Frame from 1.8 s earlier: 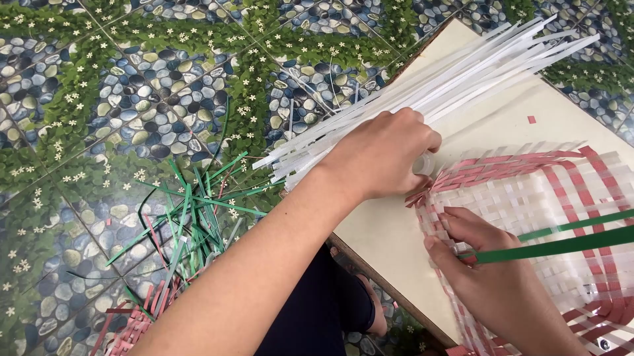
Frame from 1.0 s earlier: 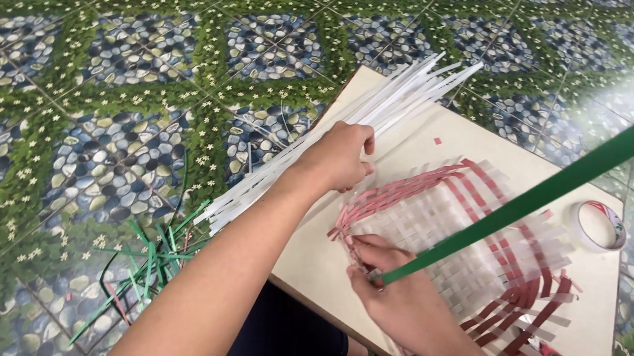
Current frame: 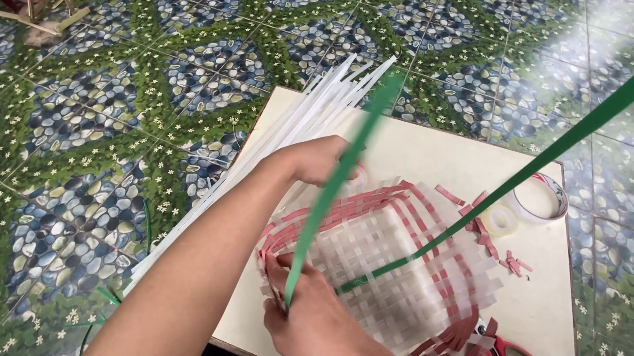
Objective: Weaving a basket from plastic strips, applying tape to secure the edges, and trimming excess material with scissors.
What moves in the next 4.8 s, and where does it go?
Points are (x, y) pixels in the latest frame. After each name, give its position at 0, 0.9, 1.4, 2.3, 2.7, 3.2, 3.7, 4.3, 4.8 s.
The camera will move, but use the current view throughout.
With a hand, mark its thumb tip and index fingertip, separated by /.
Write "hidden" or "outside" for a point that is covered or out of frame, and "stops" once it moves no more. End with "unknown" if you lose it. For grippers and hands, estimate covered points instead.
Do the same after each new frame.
pink and white woven basket with green handle strip: (376, 272) (363, 268) (363, 268) (352, 260) (345, 260) (331, 263) (330, 264) (337, 257) (346, 261)
small clear tape roll: (357, 178) (367, 175) (370, 176) (392, 186) (418, 187) (402, 153) (418, 200) (480, 272) (489, 256)
left hand: (356, 175)/(348, 177) (372, 166)/(366, 163) (313, 156)/(309, 190) (312, 192)/(314, 189) (333, 184)/(342, 181) (331, 190)/(341, 185) (325, 188)/(330, 188) (323, 181)/(317, 184) (244, 145)/(250, 133)
right hand: (271, 301)/(259, 265) (367, 167)/(361, 165) (372, 172)/(365, 171) (395, 184)/(390, 182) (417, 183)/(410, 178) (404, 147)/(400, 144) (421, 199)/(412, 192) (482, 270)/(465, 265) (494, 246)/(473, 247)

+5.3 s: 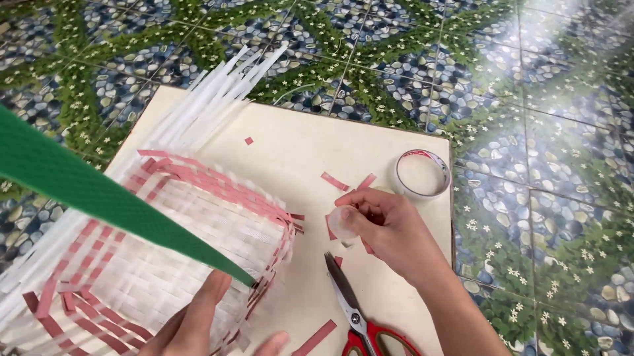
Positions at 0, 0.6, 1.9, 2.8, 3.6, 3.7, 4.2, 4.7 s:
pink and white woven basket with green handle strip: (168, 257) (186, 264) (199, 259) (198, 259) (199, 253) (199, 253) (196, 255) (189, 257)
small clear tape roll: (345, 223) (307, 279) (328, 265) (315, 268) (306, 267) (304, 265) (305, 268) (297, 273)
right hand: (342, 209)/(334, 215) (305, 271)/(297, 266) (332, 255)/(325, 255) (317, 258)/(304, 256) (315, 262)/(291, 233) (316, 261)/(290, 231) (308, 260)/(291, 235) (299, 270)/(301, 258)

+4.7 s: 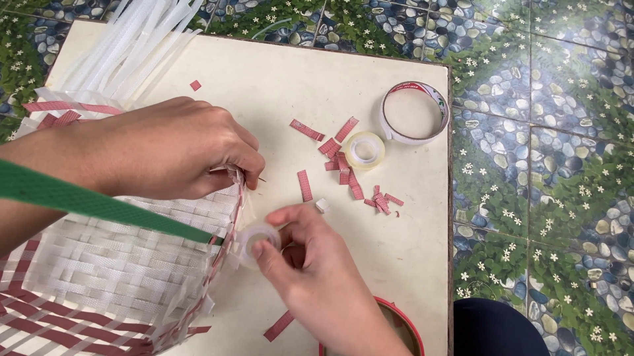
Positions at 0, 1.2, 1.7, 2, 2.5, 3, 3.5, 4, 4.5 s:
pink and white woven basket with green handle strip: (114, 237) (109, 221) (111, 218) (111, 211) (110, 208) (104, 206) (107, 207) (31, 233) (94, 216)
small clear tape roll: (258, 245) (240, 330) (199, 331) (194, 330) (194, 327) (200, 324) (219, 310) (227, 310) (231, 308)
left hand: (226, 177)/(242, 190) (215, 140)/(235, 150) (216, 140)/(235, 151) (213, 140)/(235, 151) (219, 157)/(246, 157) (231, 151)/(243, 156) (218, 136)/(231, 139) (2, 316)/(31, 255) (208, 297)/(177, 295)
right hand: (257, 242)/(264, 226) (237, 328)/(264, 283) (203, 332)/(207, 235) (195, 330)/(223, 235) (192, 315)/(223, 243) (195, 318)/(227, 244) (213, 307)/(243, 251) (229, 305)/(235, 285) (238, 299)/(240, 278)

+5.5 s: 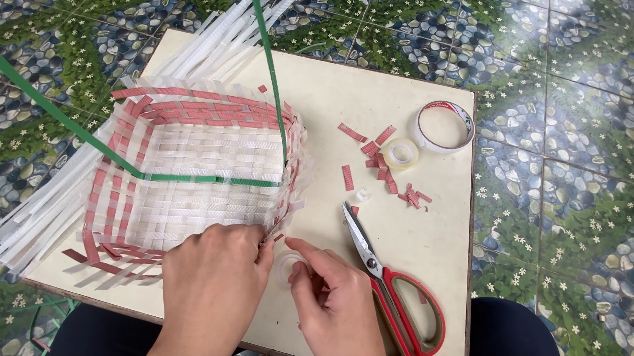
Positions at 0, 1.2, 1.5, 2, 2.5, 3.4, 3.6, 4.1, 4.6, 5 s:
pink and white woven basket with green handle strip: (198, 180) (201, 189) (205, 192) (207, 192) (214, 189) (207, 194) (211, 195) (209, 189) stops
small clear tape roll: (290, 269) (302, 255) (306, 260) (312, 268) (318, 276) (307, 258) (315, 259) stops
left hand: (269, 243)/(245, 265) (279, 249)/(275, 246) (282, 239)/(290, 235) (283, 254)/(276, 256) (291, 246)/(302, 221) (293, 219)/(284, 256) (302, 220)/(294, 241) (325, 218)/(290, 218) (322, 187)/(310, 191) (332, 203)/(305, 205)
right hand: (300, 271)/(283, 243) (299, 260)/(299, 233) (283, 279)/(299, 252) (294, 266)/(305, 257) (287, 279)/(310, 258) (296, 263)/(302, 248) (305, 259)/(308, 242) stops

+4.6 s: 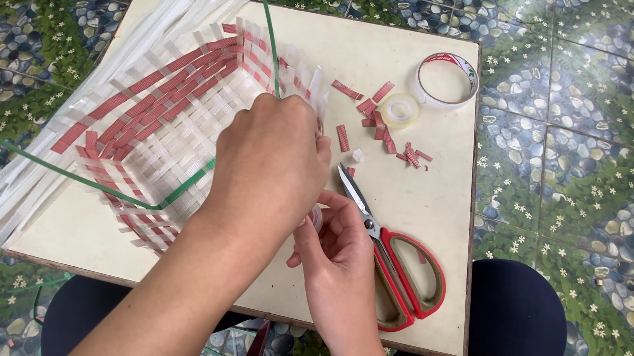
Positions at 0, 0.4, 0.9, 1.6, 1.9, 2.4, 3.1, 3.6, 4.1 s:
small clear tape roll: (313, 218) (313, 218) (316, 221) (296, 230) (296, 230) (294, 229) (295, 229) (307, 224) (274, 249)
left hand: (317, 139)/(304, 146) (328, 155)/(299, 160) (318, 153)/(305, 161) (307, 153)/(287, 163) (323, 165)/(288, 177) (300, 198)/(293, 163) (296, 203)/(269, 177) (302, 168)/(286, 189) (306, 134)/(291, 149)
right hand: (300, 214)/(302, 199) (302, 216)/(303, 196) (301, 217)/(300, 199) (275, 227)/(274, 207) (275, 227)/(275, 204) (282, 230)/(283, 202) (285, 229)/(288, 209) (301, 223)/(315, 215) (270, 249)/(269, 265)

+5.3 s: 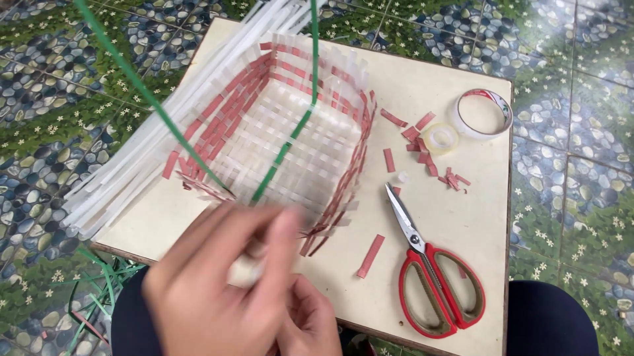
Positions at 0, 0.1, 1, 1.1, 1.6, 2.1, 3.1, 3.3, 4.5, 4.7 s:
pink and white woven basket with green handle strip: (277, 148) (277, 148) (225, 145) (225, 145) (248, 154) (243, 155) (253, 146) (255, 149) (300, 154) (305, 155)
small clear tape roll: (271, 284) (266, 286) (259, 300) (246, 290) (213, 256) (191, 253) (213, 231) (201, 232) (155, 225) (151, 214)
left hand: (290, 209)/(296, 217) (236, 252)/(237, 248) (265, 289)/(255, 301) (248, 277)/(243, 294) (209, 246)/(206, 272) (186, 247)/(186, 264) (212, 222)/(196, 248) (199, 222)/(190, 249) (148, 217)/(159, 237) (141, 210)/(157, 222)
right hand: (264, 305)/(262, 305) (263, 293)/(260, 293) (291, 245)/(277, 223) (284, 237)/(280, 227) (310, 252)/(298, 227) (288, 249)/(286, 231) (276, 229)/(289, 232) (279, 229)/(296, 235) (340, 242)/(351, 245) (345, 247)/(359, 250)

